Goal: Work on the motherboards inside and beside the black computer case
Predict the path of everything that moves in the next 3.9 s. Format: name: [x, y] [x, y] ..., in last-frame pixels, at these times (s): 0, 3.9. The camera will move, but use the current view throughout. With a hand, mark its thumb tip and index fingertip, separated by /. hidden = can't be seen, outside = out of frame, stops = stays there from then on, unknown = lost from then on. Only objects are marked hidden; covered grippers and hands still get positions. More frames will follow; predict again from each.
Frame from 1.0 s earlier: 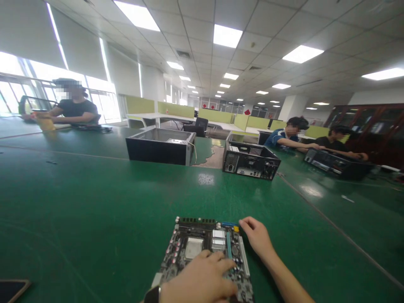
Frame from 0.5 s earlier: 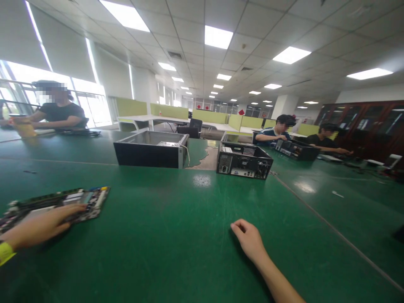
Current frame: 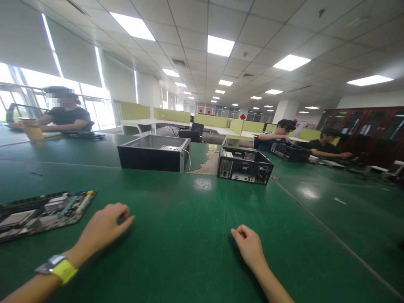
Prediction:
right hand: [234, 230]/[240, 241] [238, 172]/[240, 165]

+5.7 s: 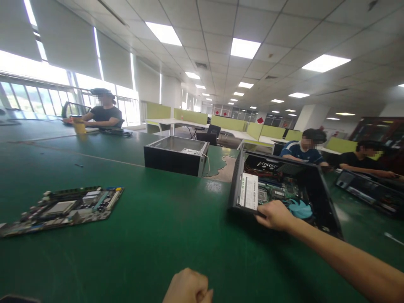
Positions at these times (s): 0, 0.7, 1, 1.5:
black computer case with teal fan: [283, 194] [288, 277] [283, 276] [290, 276]
left hand: [208, 293]/[197, 302] outside/[251, 276] outside/[255, 272] [259, 294]/[258, 269]
right hand: [257, 217]/[264, 219] outside [254, 293]/[269, 293] [254, 292]/[264, 289]

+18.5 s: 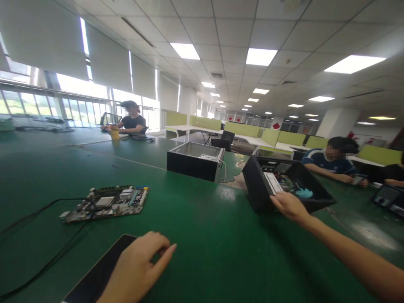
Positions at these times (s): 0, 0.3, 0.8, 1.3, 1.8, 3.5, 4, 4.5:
black computer case with teal fan: [284, 187] [280, 186] [274, 184] [283, 198] outside outside stops
left hand: [172, 241]/[165, 246] [195, 242]/[190, 248] [202, 245]/[196, 253] [214, 242]/[209, 248] [280, 294]/[290, 284] unknown

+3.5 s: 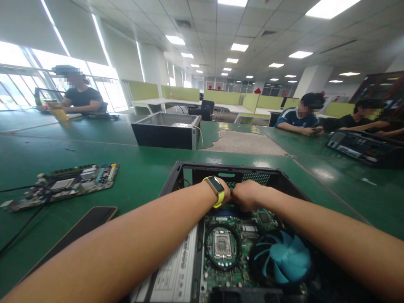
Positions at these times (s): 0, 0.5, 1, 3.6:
black computer case with teal fan: [243, 246] [243, 246] [243, 246] [256, 179]
right hand: [243, 208]/[241, 204] [241, 208]/[238, 203] [243, 208]/[239, 201] [265, 201]/[271, 182]

